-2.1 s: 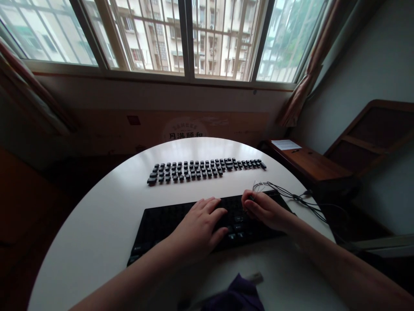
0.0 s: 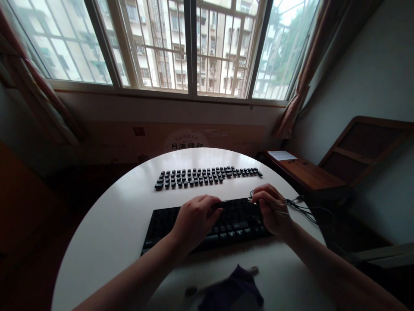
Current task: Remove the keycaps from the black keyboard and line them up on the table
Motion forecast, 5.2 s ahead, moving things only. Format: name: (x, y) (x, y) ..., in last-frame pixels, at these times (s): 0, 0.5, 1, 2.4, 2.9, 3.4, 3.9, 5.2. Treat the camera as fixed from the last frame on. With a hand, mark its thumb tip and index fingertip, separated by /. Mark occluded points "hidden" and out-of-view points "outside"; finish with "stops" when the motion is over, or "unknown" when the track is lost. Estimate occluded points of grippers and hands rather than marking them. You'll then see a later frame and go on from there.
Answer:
metal wire keycap puller: (267, 204) (241, 215) (240, 171) hidden hidden hidden hidden (254, 185)
wide black keycap: (221, 205) (222, 208) (227, 173) (228, 181) stops
right hand: (260, 202)/(253, 206) (232, 214)/(226, 206) (232, 177)/(231, 174) (230, 181)/(227, 181) (229, 179)/(227, 180) (229, 179)/(227, 178) (229, 180)/(227, 180) (259, 175)/(254, 181)

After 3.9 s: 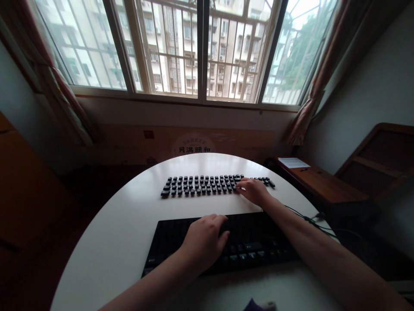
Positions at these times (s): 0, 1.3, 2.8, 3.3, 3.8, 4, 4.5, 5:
metal wire keycap puller: hidden (269, 200) (287, 214) (278, 220) (293, 215) (304, 211) (299, 247) (248, 250)
small black keycap: hidden hidden hidden hidden hidden (290, 217) (263, 228) (229, 220)
left hand: (226, 233)/(228, 223) (224, 232)/(230, 221) (239, 255)/(240, 227) (239, 255)/(240, 228) (238, 254)/(239, 227) (239, 254)/(240, 228) (241, 232)/(232, 235) (226, 222)/(219, 231)
right hand: (239, 189)/(237, 189) (276, 189)/(269, 195) (281, 214)/(277, 220) (275, 220)/(272, 225) (286, 212)/(283, 218) (302, 206)/(298, 211) (282, 243)/(277, 244) (235, 251)/(239, 252)

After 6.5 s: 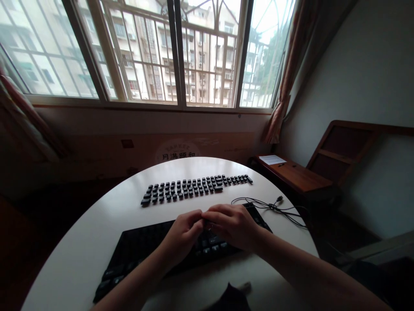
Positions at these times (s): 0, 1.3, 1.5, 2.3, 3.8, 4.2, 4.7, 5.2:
metal wire keycap puller: (213, 230) hidden hidden hidden (263, 206) stops
small black keycap: (203, 217) (227, 187) stops
left hand: (206, 221)/(207, 230) (209, 235)/(208, 216) stops
right hand: (211, 226)/(201, 218) (228, 188)/(227, 188) (228, 188)/(226, 187) (242, 167)/(236, 167) (260, 203)/(258, 211) (259, 204)/(257, 211) (256, 207)/(254, 212) (262, 204)/(260, 211)

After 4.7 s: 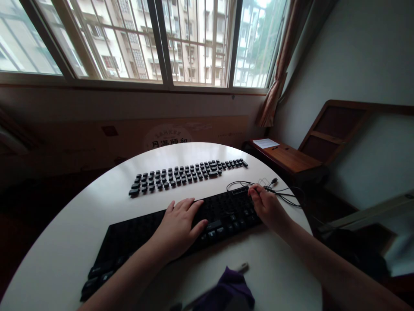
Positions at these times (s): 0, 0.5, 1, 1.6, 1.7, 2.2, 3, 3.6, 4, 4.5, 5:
metal wire keycap puller: (256, 192) (259, 192) (260, 208) (211, 218) (212, 215) (214, 205) hidden hidden hidden hidden hidden
small black keycap: hidden hidden (237, 201) (192, 200) (192, 200) (201, 190) (231, 172) (229, 177) (226, 174) stops
left hand: (205, 221)/(202, 203) (205, 221)/(202, 203) (206, 219)/(205, 205) (194, 204)/(189, 210) (193, 203)/(189, 211) (199, 207)/(194, 212) (196, 203)/(194, 201) (194, 205)/(196, 201) stops
right hand: (252, 191)/(249, 196) (258, 188)/(255, 195) (253, 207)/(251, 210) (205, 216)/(204, 223) (207, 217)/(205, 222) (210, 198)/(200, 196) (230, 175)/(228, 173) (232, 176)/(229, 175) (228, 174)/(226, 174) (227, 173)/(225, 173) (227, 172)/(223, 170)

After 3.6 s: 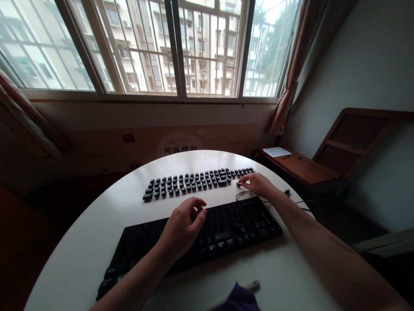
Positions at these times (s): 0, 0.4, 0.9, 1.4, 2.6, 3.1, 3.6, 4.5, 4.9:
metal wire keycap puller: hidden hidden hidden hidden (279, 199) (271, 198) (276, 205) (219, 224) (217, 226)
left hand: (205, 212)/(206, 208) (205, 213)/(206, 210) (205, 212)/(206, 211) (203, 211)/(206, 212) (216, 231)/(216, 216) (216, 230)/(216, 216) (216, 230)/(216, 215) (204, 210)/(201, 220) (202, 211)/(200, 216)
right hand: (242, 184)/(239, 183) (238, 182)/(236, 182) (237, 181)/(235, 181) (237, 180)/(233, 178) (273, 194)/(271, 203) (267, 196)/(266, 204) (272, 200)/(270, 207) (213, 228)/(208, 230) (213, 229)/(215, 232)

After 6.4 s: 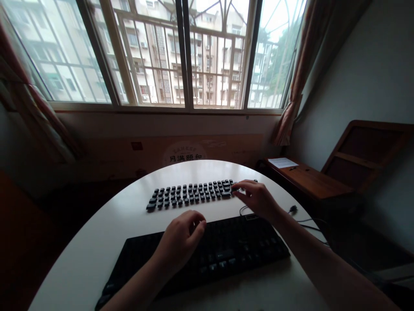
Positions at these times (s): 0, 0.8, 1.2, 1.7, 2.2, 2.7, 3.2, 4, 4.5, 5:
metal wire keycap puller: hidden hidden hidden hidden hidden hidden hidden (209, 229) (161, 258) (159, 264)
small black keycap: (234, 191) (245, 193) stops
left hand: (206, 224)/(205, 229) (204, 228)/(206, 230) (205, 227)/(206, 230) (200, 225)/(201, 226) (202, 240)/(200, 219) (205, 240)/(203, 220) (218, 230)/(216, 214) (188, 230)/(186, 234) (187, 226)/(179, 235) (186, 226)/(179, 235)
right hand: (235, 195)/(232, 192) (246, 195)/(244, 193) (245, 193)/(242, 191) (249, 189)/(243, 187) (267, 172)/(261, 168) (277, 167)/(270, 163) (282, 168)/(274, 164) (210, 228)/(203, 233) (152, 260)/(159, 266) (142, 292)/(152, 288)

